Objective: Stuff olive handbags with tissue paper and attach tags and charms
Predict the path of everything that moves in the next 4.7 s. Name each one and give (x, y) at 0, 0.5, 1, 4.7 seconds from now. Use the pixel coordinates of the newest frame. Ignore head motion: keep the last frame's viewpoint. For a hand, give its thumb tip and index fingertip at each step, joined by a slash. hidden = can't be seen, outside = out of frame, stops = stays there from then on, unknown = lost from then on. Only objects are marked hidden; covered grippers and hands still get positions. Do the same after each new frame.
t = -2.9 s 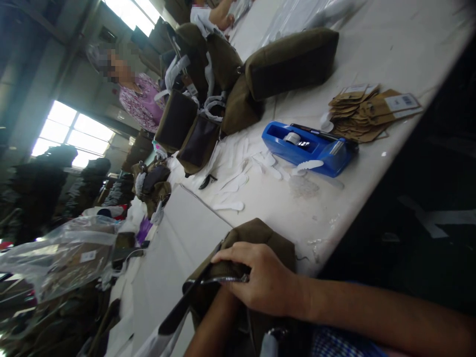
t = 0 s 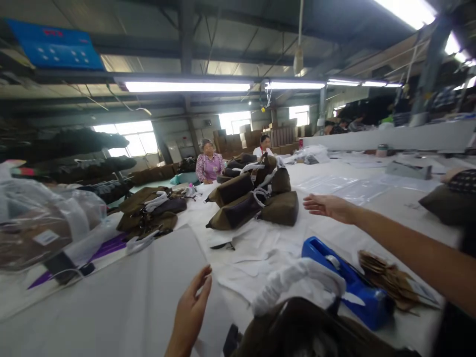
olive handbag with dark base: (234, 212) (238, 214) (261, 205) (296, 212)
olive handbag with dark base: (232, 188) (232, 188) (232, 188) (255, 129)
stuffed olive handbag: (280, 208) (279, 208) (300, 201) (318, 190)
left hand: (211, 276)/(210, 267) (220, 207)/(218, 209) (248, 196)/(249, 206) unknown
right hand: (308, 196)/(304, 203) (287, 203)/(288, 210) (309, 194)/(309, 198) (269, 153)/(270, 151)

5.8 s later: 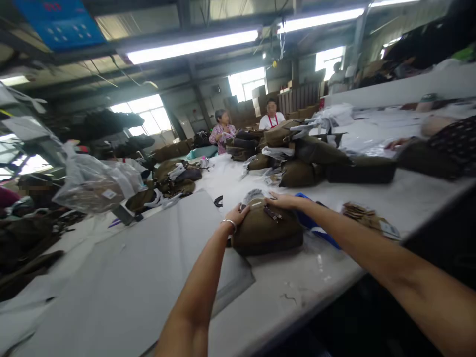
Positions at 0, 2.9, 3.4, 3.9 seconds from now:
olive handbag with wrapped handles: (266, 228) (265, 270) (288, 262) (288, 262)
right hand: (264, 203)/(266, 199) (320, 225)/(312, 223) unknown

